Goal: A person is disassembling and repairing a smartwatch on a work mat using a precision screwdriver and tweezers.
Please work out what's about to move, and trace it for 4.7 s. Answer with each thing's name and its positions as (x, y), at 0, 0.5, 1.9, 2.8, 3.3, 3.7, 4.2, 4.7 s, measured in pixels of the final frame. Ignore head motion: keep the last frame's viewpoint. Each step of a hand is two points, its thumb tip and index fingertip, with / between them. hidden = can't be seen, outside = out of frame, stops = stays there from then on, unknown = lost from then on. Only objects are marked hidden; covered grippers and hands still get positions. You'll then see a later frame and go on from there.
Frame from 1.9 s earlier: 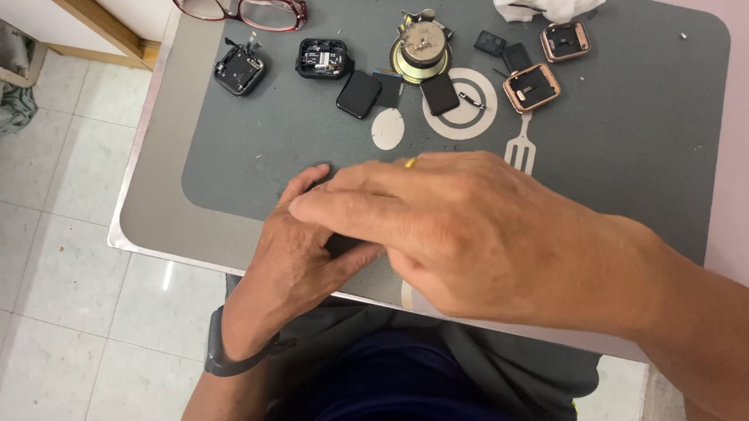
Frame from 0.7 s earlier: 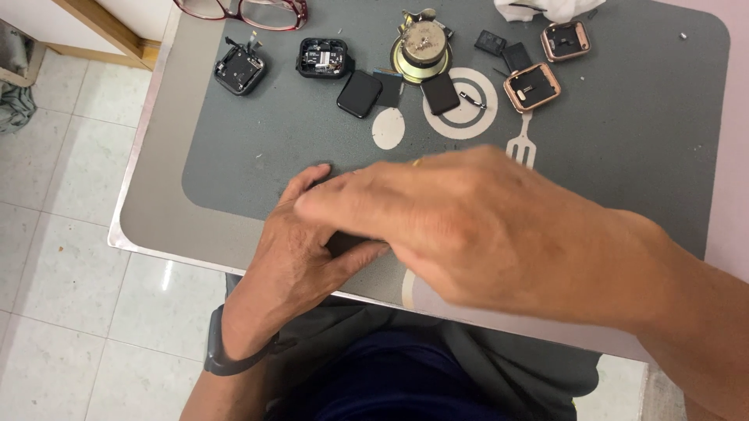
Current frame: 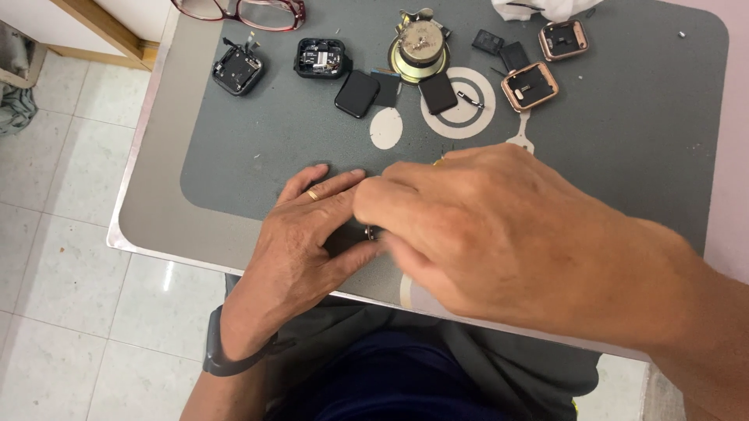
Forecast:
left hand: (385, 243)/(381, 192) (387, 244)/(377, 196) (386, 242)/(372, 173) (383, 242)/(369, 197) (384, 237)/(373, 203) (380, 236)/(371, 209) (384, 238)/(371, 209) (386, 240)/(361, 218)
right hand: (404, 216)/(399, 230) (414, 198)/(332, 205) (415, 208)/(321, 214) (398, 198)/(308, 192) (341, 192)/(332, 182) (382, 188)/(308, 189) (385, 178)/(325, 182) (366, 185)/(332, 190)

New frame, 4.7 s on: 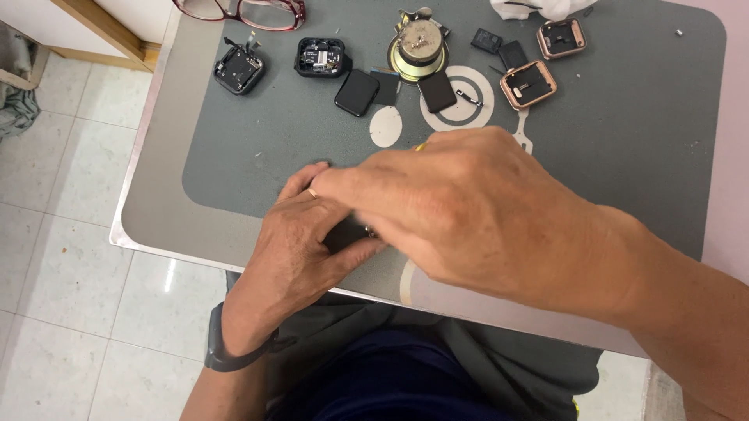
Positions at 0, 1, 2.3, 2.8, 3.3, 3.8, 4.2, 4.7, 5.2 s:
left hand: (387, 237)/(362, 216) (386, 243)/(377, 189) (390, 238)/(378, 200) (388, 239)/(383, 173) (390, 240)/(375, 212) (384, 233)/(371, 196) (385, 236)/(379, 188) (391, 237)/(363, 211) (386, 236)/(376, 171)
right hand: (367, 182)/(334, 186) (402, 204)/(392, 220) (380, 179)/(324, 176) (387, 183)/(324, 174) (345, 176)/(395, 204) (416, 220)/(303, 210) (425, 216)/(303, 210) (354, 176)/(324, 175) (414, 186)/(319, 194)

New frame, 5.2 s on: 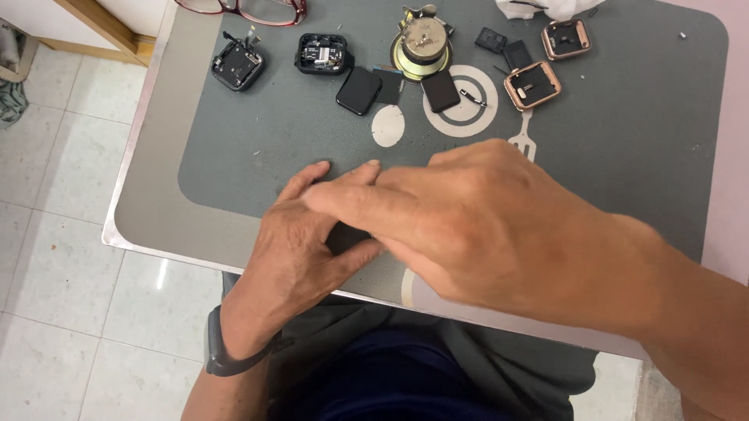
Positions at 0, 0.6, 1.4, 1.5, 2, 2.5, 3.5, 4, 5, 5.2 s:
left hand: (386, 237)/(377, 171) (381, 247)/(376, 199) (383, 239)/(378, 215) (384, 240)/(362, 229) (383, 245)/(381, 203) (384, 242)/(375, 186) (391, 245)/(383, 210) (385, 241)/(382, 199) (388, 240)/(365, 224) (387, 242)/(386, 194)
right hand: (419, 188)/(321, 196) (394, 201)/(304, 193) (382, 187)/(342, 187) (365, 176)/(389, 208) (413, 206)/(310, 190) (424, 209)/(313, 218) (370, 177)/(347, 176) (409, 169)/(372, 206) (355, 185)/(350, 184) (410, 198)/(305, 190)

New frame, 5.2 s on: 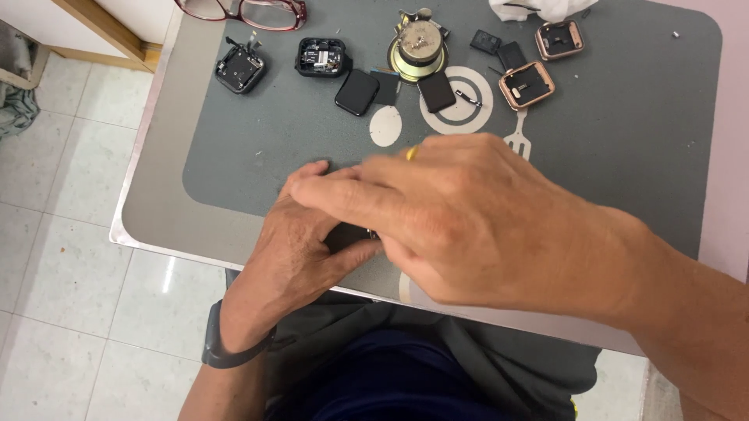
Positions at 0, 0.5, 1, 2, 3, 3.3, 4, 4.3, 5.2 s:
left hand: (385, 241)/(384, 193) (384, 238)/(370, 214) (383, 239)/(379, 206) (378, 235)/(376, 191) (385, 244)/(379, 174) (385, 243)/(377, 185) (385, 241)/(377, 192) (385, 240)/(376, 189) (388, 242)/(376, 204)
right hand: (403, 195)/(302, 188) (347, 185)/(341, 183) (399, 193)/(325, 185) (392, 210)/(308, 193) (379, 174)/(436, 221) (393, 191)/(398, 215) (423, 202)/(321, 209) (421, 203)/(327, 202) (390, 185)/(307, 185)

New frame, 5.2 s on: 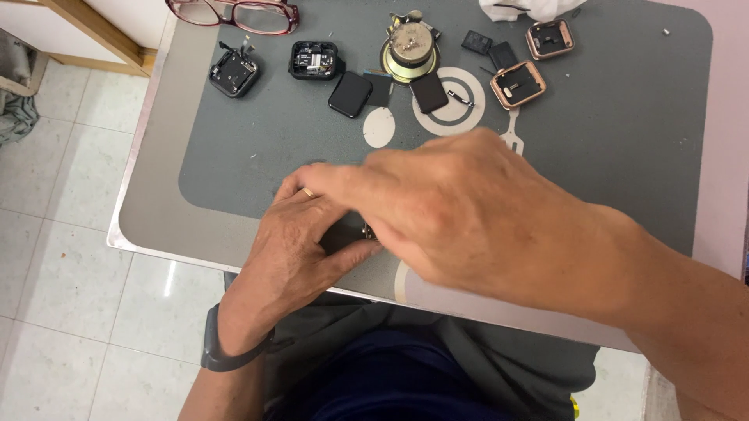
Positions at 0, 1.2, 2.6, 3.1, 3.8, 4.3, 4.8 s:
left hand: (382, 242)/(370, 205) (380, 239)/(368, 194) (378, 235)/(370, 183) (381, 241)/(369, 210) (378, 242)/(369, 204) (382, 242)/(373, 196) (382, 242)/(374, 200)
right hand: (379, 185)/(296, 187) (415, 206)/(314, 215) (391, 210)/(285, 206) (370, 179)/(310, 183) (396, 192)/(303, 190) (369, 192)/(333, 194) (386, 190)/(305, 186)

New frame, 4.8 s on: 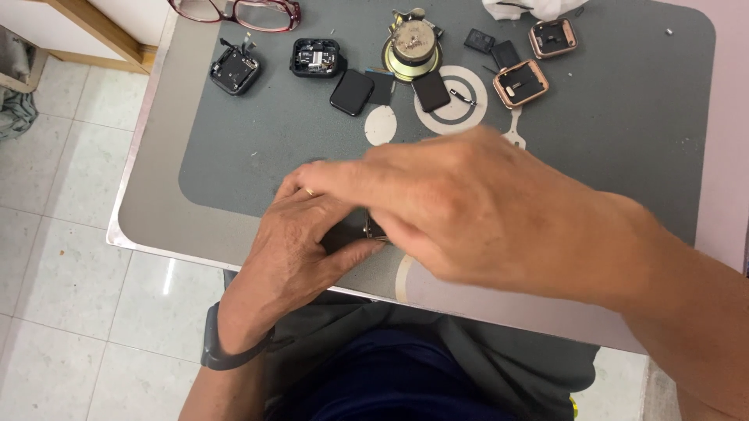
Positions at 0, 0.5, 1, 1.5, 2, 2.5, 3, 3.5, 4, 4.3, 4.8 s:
black precision screwdriver: hidden hidden hidden hidden hidden hidden hidden (385, 202) (439, 201) (497, 195) (467, 226)
left hand: (383, 241)/(375, 198) (383, 241)/(374, 195) (382, 242)/(371, 204) (381, 240)/(375, 197) (380, 240)/(368, 207) (379, 240)/(368, 201) (379, 244)/(371, 188) (381, 239)/(378, 194) (377, 244)/(372, 169) (378, 236)/(373, 172) (381, 237)/(376, 179)
right hand: (388, 189)/(307, 184) (394, 200)/(315, 202) (373, 175)/(300, 186) (405, 190)/(331, 198) (378, 190)/(319, 189) (351, 185)/(314, 174) (408, 193)/(315, 200) (351, 214)/(306, 160) (401, 229)/(382, 168) (487, 194)/(465, 191) (446, 231)/(436, 222)

